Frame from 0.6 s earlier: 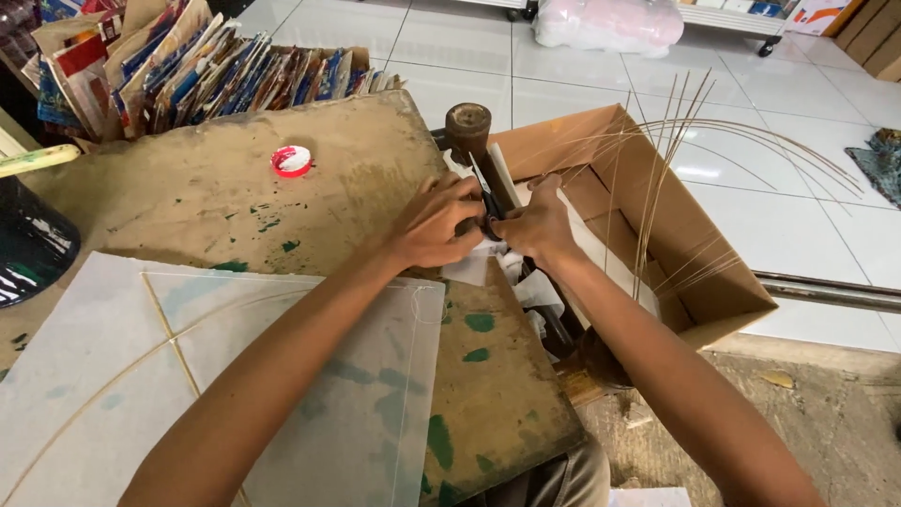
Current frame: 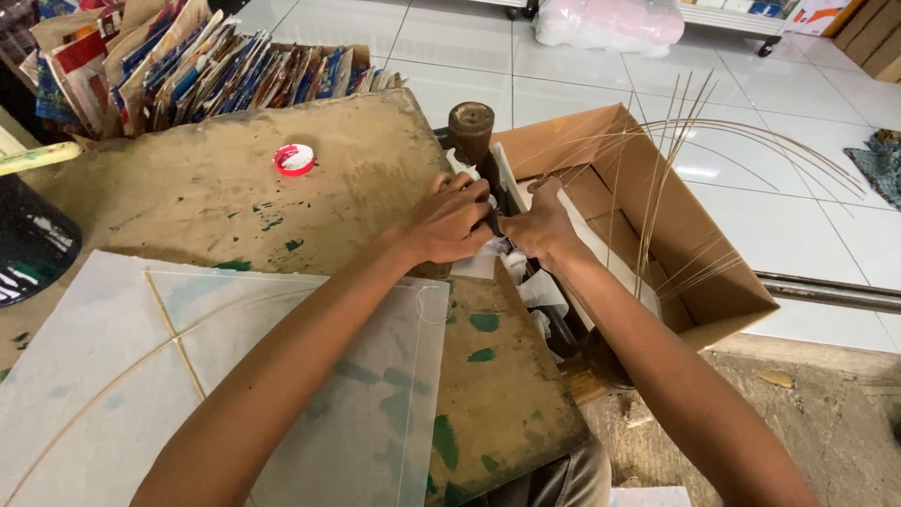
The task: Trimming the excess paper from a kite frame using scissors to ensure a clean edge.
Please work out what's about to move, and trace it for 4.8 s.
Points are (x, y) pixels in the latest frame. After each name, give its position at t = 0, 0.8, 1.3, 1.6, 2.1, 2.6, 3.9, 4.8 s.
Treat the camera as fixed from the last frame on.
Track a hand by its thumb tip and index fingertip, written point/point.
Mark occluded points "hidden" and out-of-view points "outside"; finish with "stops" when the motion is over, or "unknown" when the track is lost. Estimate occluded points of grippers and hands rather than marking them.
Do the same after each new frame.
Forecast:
black and pink handled scissors: (491, 214) (398, 220) (383, 216) (375, 213) (383, 215) (380, 223) stops
left hand: (483, 224)/(469, 234) (354, 294)/(365, 287) (366, 255)/(374, 242) (367, 216)/(362, 234) (352, 240)/(373, 228) (357, 235)/(370, 231) (381, 290)/(393, 290) (393, 307)/(398, 299)
right hand: (505, 199)/(528, 203) (412, 247)/(421, 186) (393, 238)/(389, 166) (390, 236)/(384, 174) (395, 239)/(404, 183) (411, 248)/(401, 217) (438, 287)/(424, 250) (438, 288)/(428, 249)

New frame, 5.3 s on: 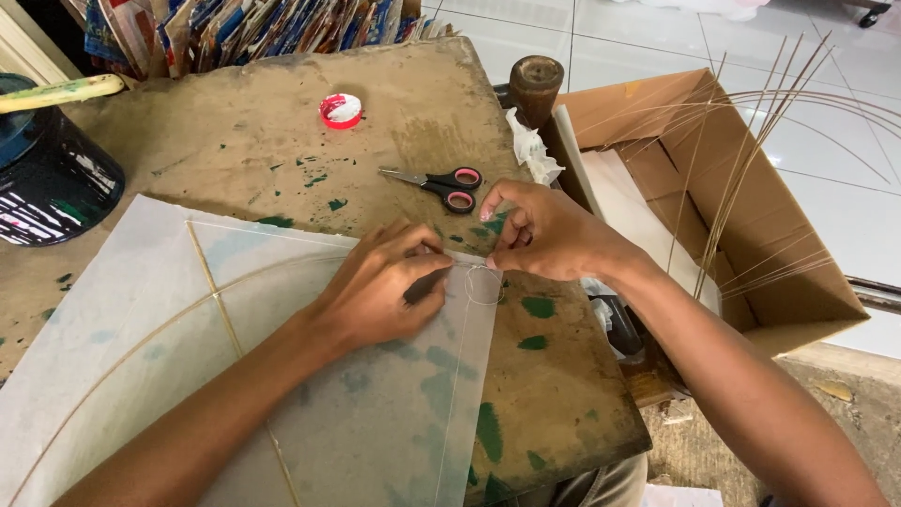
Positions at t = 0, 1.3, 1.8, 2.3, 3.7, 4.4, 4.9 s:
right hand: (495, 264)/(483, 221) (482, 264)/(456, 216) (495, 263)/(454, 222) (499, 265)/(450, 219) (499, 271)/(451, 225) (498, 266)/(456, 208) (507, 280)/(456, 220)

